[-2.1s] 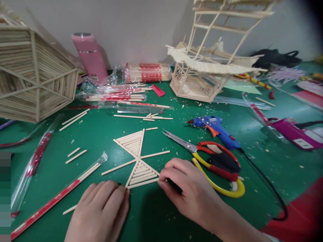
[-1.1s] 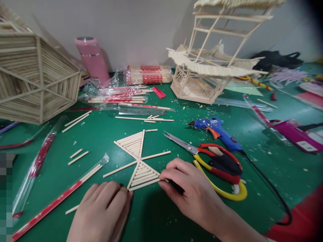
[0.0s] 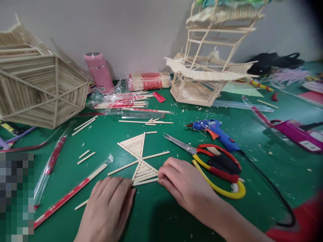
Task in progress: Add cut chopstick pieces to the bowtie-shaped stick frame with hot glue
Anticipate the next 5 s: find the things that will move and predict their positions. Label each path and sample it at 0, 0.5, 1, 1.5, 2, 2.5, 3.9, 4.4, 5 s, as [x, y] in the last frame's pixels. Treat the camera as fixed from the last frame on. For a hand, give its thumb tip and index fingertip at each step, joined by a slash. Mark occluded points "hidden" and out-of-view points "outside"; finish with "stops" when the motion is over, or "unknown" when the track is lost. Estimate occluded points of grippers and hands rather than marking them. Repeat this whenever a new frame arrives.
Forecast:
short cut chopstick piece: [146, 182] [145, 181] [146, 181] [145, 181] [146, 180] [145, 180] [159, 178] [159, 183] [161, 183]
left hand: [131, 190]/[135, 183] [128, 188]/[133, 186] [129, 189]/[133, 187] [129, 188]/[134, 187] [131, 191]/[133, 187] [134, 192]/[134, 185] [153, 182]/[158, 180] [151, 191]/[158, 181] [154, 188]/[164, 185]
right hand: [160, 177]/[161, 183] [161, 175]/[161, 182] [161, 173]/[160, 181] [160, 175]/[160, 181] [160, 174]/[160, 181] [160, 174]/[159, 180] [185, 162]/[181, 160] [219, 170]/[214, 147] [223, 168]/[213, 158]

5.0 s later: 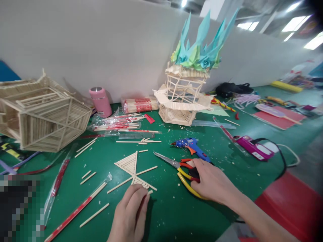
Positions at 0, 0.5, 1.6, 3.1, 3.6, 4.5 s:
scissors with red and yellow handles: [184, 169] [156, 187] [173, 203] [168, 213] [168, 213] [167, 208]
short cut chopstick piece: [150, 193] [158, 197] [129, 191] [130, 200] stops
left hand: [146, 197]/[152, 194] [155, 199]/[159, 197] [129, 193]/[135, 192] [131, 203]/[138, 196] [131, 203]/[138, 195] [130, 207]/[134, 197]
right hand: [197, 178]/[191, 170] [176, 203]/[163, 177] [176, 220]/[169, 196] [175, 231]/[172, 209] [175, 228]/[172, 210] [180, 219]/[174, 209]

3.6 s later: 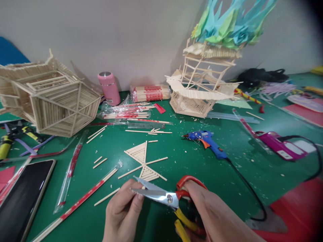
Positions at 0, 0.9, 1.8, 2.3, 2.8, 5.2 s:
scissors with red and yellow handles: [180, 204] [178, 199] [178, 192] [178, 188] [162, 189] hidden
short cut chopstick piece: [143, 189] [142, 190] [140, 186] [141, 182] [136, 192] [139, 180]
left hand: [143, 192]/[150, 186] [142, 195]/[146, 187] [143, 190]/[148, 187] [144, 184]/[146, 179] [148, 184]/[147, 191] [144, 182]/[148, 179]
right hand: [188, 220]/[185, 203] [192, 212]/[186, 201] unknown

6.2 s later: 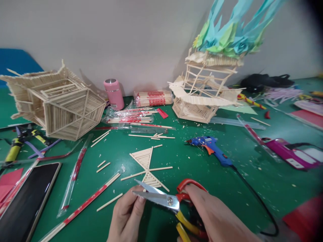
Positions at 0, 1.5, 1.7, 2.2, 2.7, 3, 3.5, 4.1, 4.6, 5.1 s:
scissors with red and yellow handles: hidden [186, 201] [186, 206] [186, 210] [185, 210] [185, 211] [184, 210] [184, 212] [185, 215] [185, 215]
short cut chopstick piece: [144, 191] [149, 194] [146, 191] [148, 194] [148, 194] [148, 194] [147, 194] [147, 194] [148, 196] [152, 199]
left hand: [147, 194]/[151, 190] [152, 196]/[157, 200] [146, 192]/[152, 192] [144, 200]/[147, 192] [146, 198]/[152, 193] [146, 198]/[152, 193] [145, 199]/[151, 192] [146, 199]/[152, 195] [148, 199]/[155, 200] [152, 202]/[158, 209]

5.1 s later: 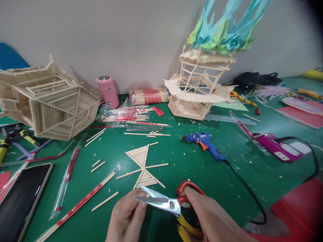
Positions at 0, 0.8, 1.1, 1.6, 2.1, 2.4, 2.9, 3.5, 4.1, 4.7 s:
scissors with red and yellow handles: [180, 210] [180, 211] [180, 204] [199, 170] [191, 198] [185, 210] [185, 215] [184, 215] [182, 213] [180, 213]
left hand: [147, 198]/[154, 205] [146, 197]/[151, 207] [149, 199]/[156, 200] [146, 194]/[151, 193] [150, 198]/[154, 197] [147, 201]/[153, 197] [147, 203]/[155, 201] [146, 204]/[154, 205] [147, 203]/[157, 206] [149, 203]/[160, 206]

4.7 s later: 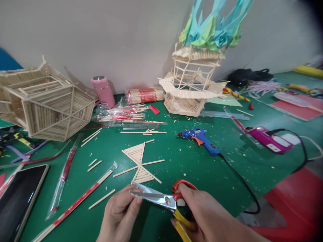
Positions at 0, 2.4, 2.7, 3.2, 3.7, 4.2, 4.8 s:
scissors with red and yellow handles: [176, 206] [185, 196] [184, 195] [185, 195] [192, 170] [193, 154] [193, 154]
short cut chopstick piece: [142, 193] [149, 183] [149, 184] [149, 185] [150, 185] [148, 194] [145, 204]
left hand: [144, 197]/[154, 198] [148, 187]/[157, 182] [149, 187]/[154, 184] [150, 187]/[159, 187] [149, 186]/[157, 187] [134, 191]/[141, 183] [141, 208]/[146, 209]
right hand: [178, 216]/[176, 204] [203, 209]/[185, 179] [203, 208]/[184, 182] [201, 207]/[182, 181] [199, 179]/[192, 164] [196, 158]/[200, 147] [151, 202]/[148, 206]

